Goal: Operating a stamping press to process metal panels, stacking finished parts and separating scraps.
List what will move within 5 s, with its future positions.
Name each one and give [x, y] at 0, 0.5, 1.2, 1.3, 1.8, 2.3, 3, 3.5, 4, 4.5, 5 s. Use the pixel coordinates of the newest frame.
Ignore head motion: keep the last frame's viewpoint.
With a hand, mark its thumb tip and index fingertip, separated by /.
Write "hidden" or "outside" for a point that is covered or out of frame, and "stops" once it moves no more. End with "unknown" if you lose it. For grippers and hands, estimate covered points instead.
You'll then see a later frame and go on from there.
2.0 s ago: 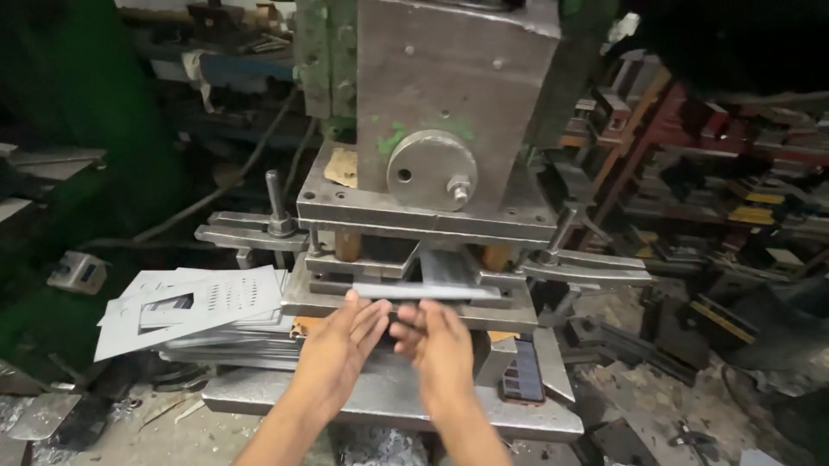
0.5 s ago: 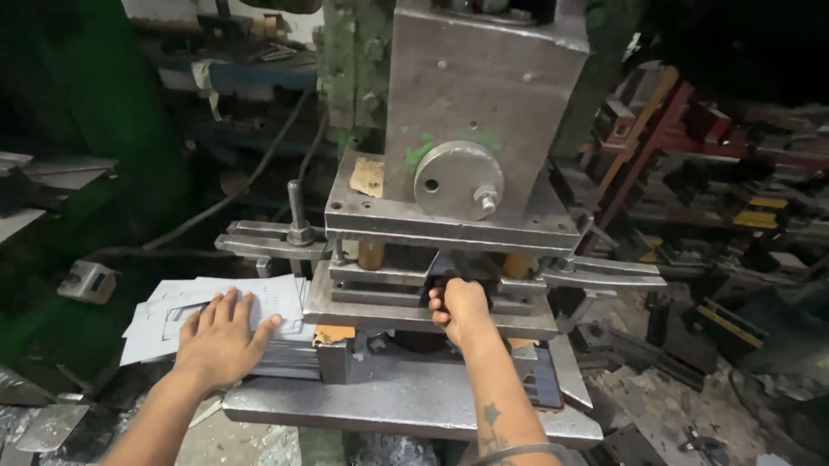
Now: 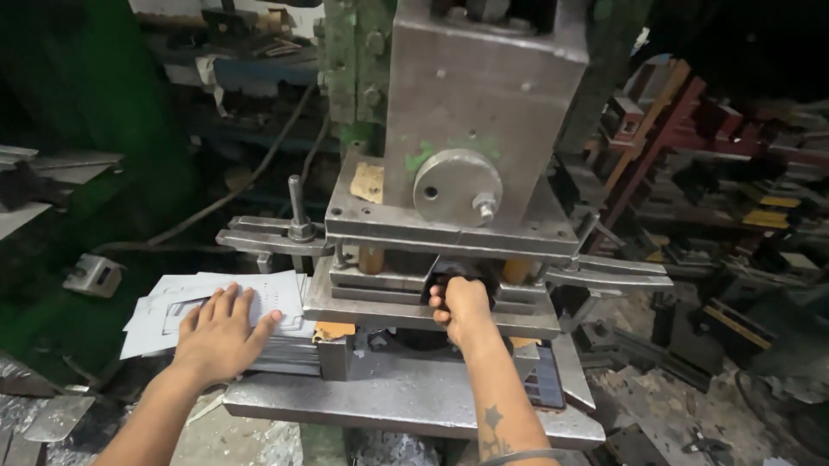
slotted metal panel: [456, 271] [450, 275] [405, 400] stops
slotted metal panel: [211, 311] [211, 311] [252, 363] [300, 381] [436, 294] [457, 272] [455, 273] [452, 273] [453, 272] [449, 280] [417, 364]
left hand: [273, 316]/[244, 288] [273, 315]/[243, 288] [239, 400]/[275, 347] [313, 410]/[336, 366] [294, 368]/[257, 286] [293, 372]/[259, 294] [293, 373]/[257, 293] [293, 372]/[256, 296] [292, 364]/[258, 294] [285, 352]/[257, 295] [213, 352]/[244, 313]
right hand: [450, 288]/[441, 284] [449, 277]/[442, 277] [392, 430]/[388, 435] [362, 444]/[349, 409] [486, 303]/[478, 307] [451, 283]/[446, 282] [452, 281]/[448, 270] [442, 281]/[439, 286] [440, 275]/[437, 286] [446, 284]/[438, 282] [452, 394]/[445, 393]

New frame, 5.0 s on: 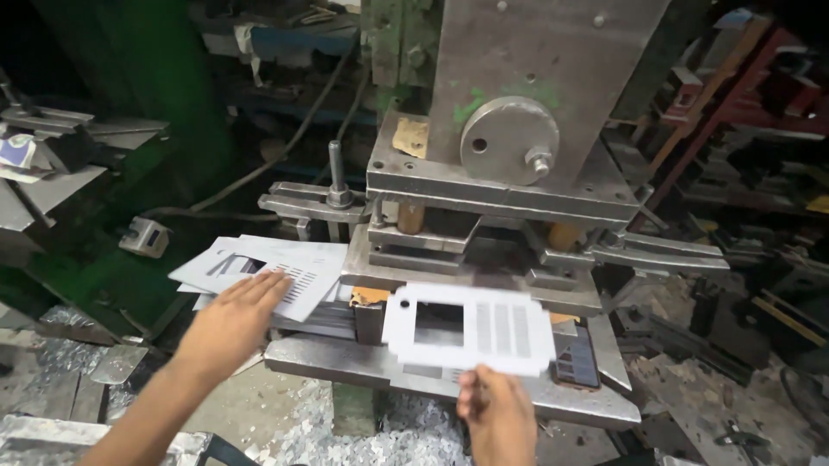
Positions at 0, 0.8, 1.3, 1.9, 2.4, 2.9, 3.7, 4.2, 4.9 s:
slotted metal panel: [469, 330] [463, 358] [463, 358] [463, 358] [463, 358] [463, 358] [463, 358] hidden hidden
slotted metal panel: [256, 276] [242, 292] [393, 331] [509, 251] [502, 244] [505, 244] [473, 315] [460, 344] [460, 344]
slotted metal panel: hidden [267, 264] [267, 264] [267, 264] [267, 264] [267, 264] [228, 285] [375, 355] [507, 246]
left hand: [255, 310]/[285, 275] [254, 328]/[270, 294] [340, 395]/[332, 307] [311, 324]/[286, 257] [309, 323]/[283, 257] [309, 315]/[284, 258] [233, 309]/[251, 279] [373, 395]/[399, 357] [320, 318]/[291, 254]
right hand: [486, 368]/[479, 367] [441, 428]/[432, 437] [443, 350]/[426, 346] [484, 279]/[470, 282] [498, 263]/[489, 255] [489, 265]/[480, 259] [502, 349]/[491, 350] [413, 392]/[402, 370] [490, 293]/[478, 296]

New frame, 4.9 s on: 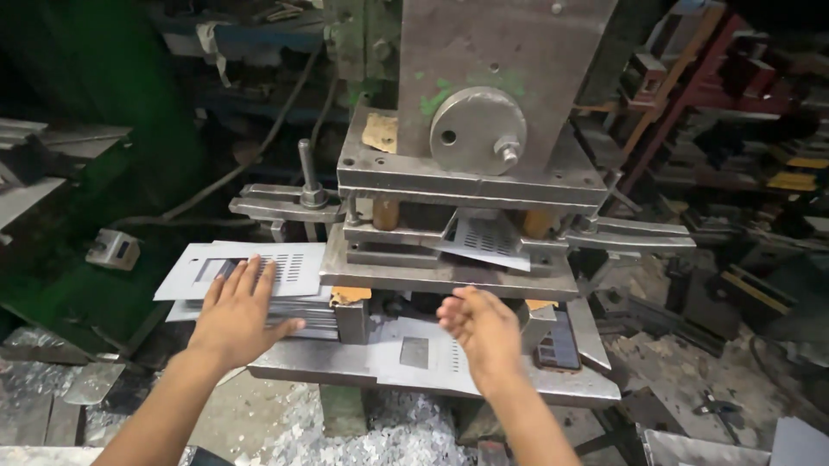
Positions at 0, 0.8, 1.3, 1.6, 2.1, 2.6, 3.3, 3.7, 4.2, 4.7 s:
slotted metal panel: [487, 241] [482, 228] [477, 234] [475, 234] [472, 240] [448, 323] [429, 350] stops
slotted metal panel: [241, 271] [241, 271] [241, 271] [241, 271] [231, 272] [214, 338] [428, 339] [479, 231] [480, 235] [476, 237]
left hand: [300, 325]/[266, 260] [298, 318]/[268, 258] [296, 318]/[267, 260] [294, 314]/[267, 261] [284, 313]/[264, 268] [210, 368]/[230, 325] [338, 414]/[351, 318] [276, 339]/[257, 262] [278, 337]/[257, 263] [282, 324]/[258, 264]
right hand: [472, 289]/[461, 292] [476, 253]/[468, 248] [466, 255]/[458, 254] [465, 255]/[456, 254] [467, 251]/[456, 248] [485, 355]/[468, 357] [472, 354]/[465, 347] [473, 273]/[463, 275] [474, 247]/[462, 247] [469, 254]/[461, 250]

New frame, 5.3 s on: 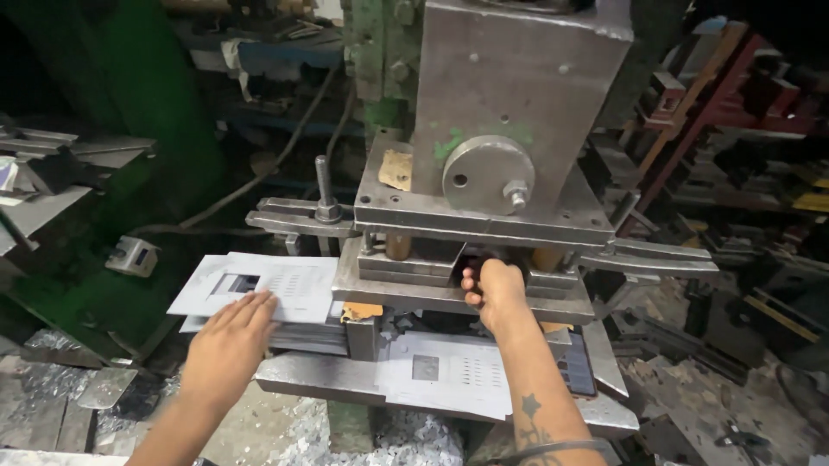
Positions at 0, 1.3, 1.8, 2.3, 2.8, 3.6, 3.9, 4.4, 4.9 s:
slotted metal panel: [488, 259] hidden [445, 371] [445, 371] [445, 371] [445, 371] hidden hidden hidden
slotted metal panel: [253, 287] [437, 342] [498, 255] [492, 251] [486, 252] [486, 258] [456, 351] [442, 370] [442, 370]
slotted metal panel: hidden [256, 282] [256, 282] [256, 282] [256, 282] [194, 298] [236, 282] [222, 311] [305, 382]
left hand: [274, 328]/[268, 296] [376, 401]/[383, 327] [296, 340]/[270, 276] [294, 341]/[268, 277] [288, 331]/[268, 279] [205, 314]/[230, 290] [256, 320]/[244, 289] [202, 353]/[232, 311] [294, 437]/[313, 413]
right hand: [484, 267]/[474, 262] [486, 354]/[471, 346] [481, 287]/[466, 288] [481, 272]/[472, 267] [477, 272]/[467, 269] [484, 264]/[477, 261] [492, 386]/[480, 390] [464, 404]/[452, 422] [338, 380]/[326, 391]

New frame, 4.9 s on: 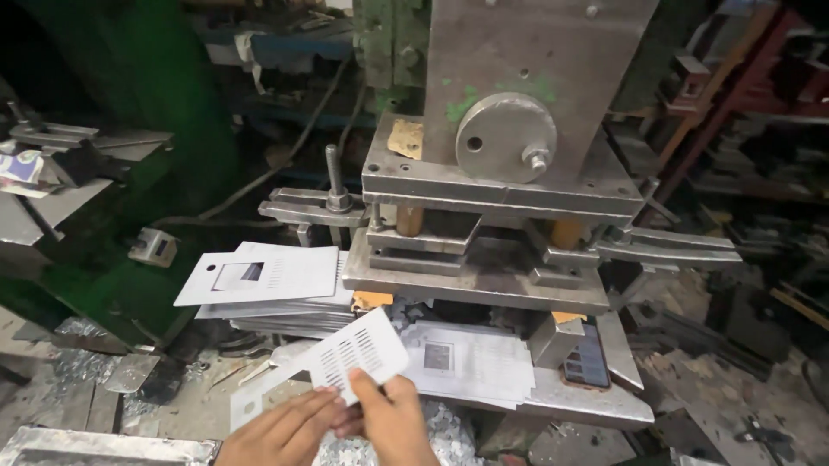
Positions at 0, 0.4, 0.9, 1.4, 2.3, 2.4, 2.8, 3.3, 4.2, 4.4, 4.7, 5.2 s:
slotted metal panel: [324, 371] [480, 280] [500, 247] [509, 245] [508, 248] [507, 246] [477, 346] [461, 363] stops
slotted metal panel: [256, 276] [256, 276] [256, 276] [256, 276] [260, 300] [256, 309] [255, 334] [394, 395] [507, 252] [496, 257] [508, 244] [508, 245]
left hand: [314, 425]/[332, 402] [297, 323]/[275, 272] [294, 331]/[279, 271] [296, 326]/[280, 269] [259, 331]/[279, 294] [251, 342]/[276, 303] [233, 372]/[261, 330] [393, 440]/[412, 398] [305, 329]/[281, 273] [310, 330]/[282, 274] [306, 328]/[281, 274] [302, 324]/[282, 275]
right hand: [357, 370]/[344, 381] [519, 287]/[509, 286] [491, 260]/[481, 267] [497, 266]/[490, 261] [501, 257]/[493, 249] [498, 253]/[492, 246] [505, 382]/[493, 382] [435, 411]/[422, 410] [493, 308]/[478, 306] [481, 271]/[469, 278] [499, 264]/[485, 264] [498, 264]/[491, 264]

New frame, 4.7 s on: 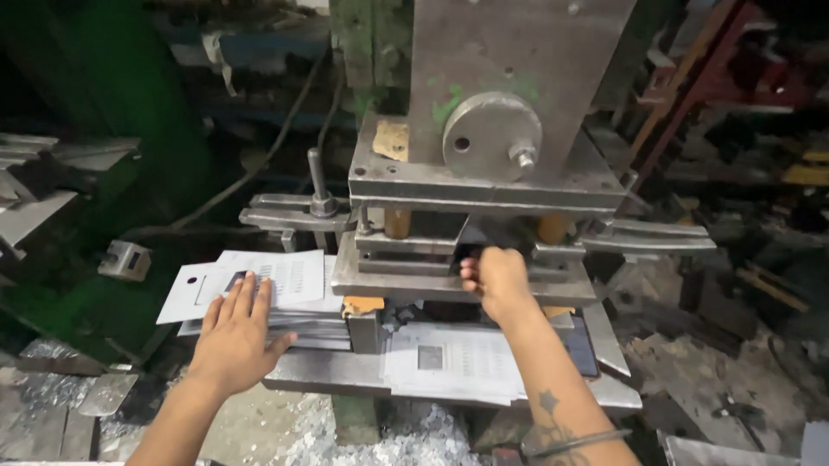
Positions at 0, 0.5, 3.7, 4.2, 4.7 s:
slotted metal panel: [492, 238] [493, 239] [445, 356] stops
slotted metal panel: [256, 278] [256, 278] [198, 299] [254, 283] [225, 325]
left hand: [291, 335]/[262, 280] [287, 331]/[263, 281] [202, 266]/[211, 283] [297, 295]/[270, 271] [256, 334]/[256, 290]

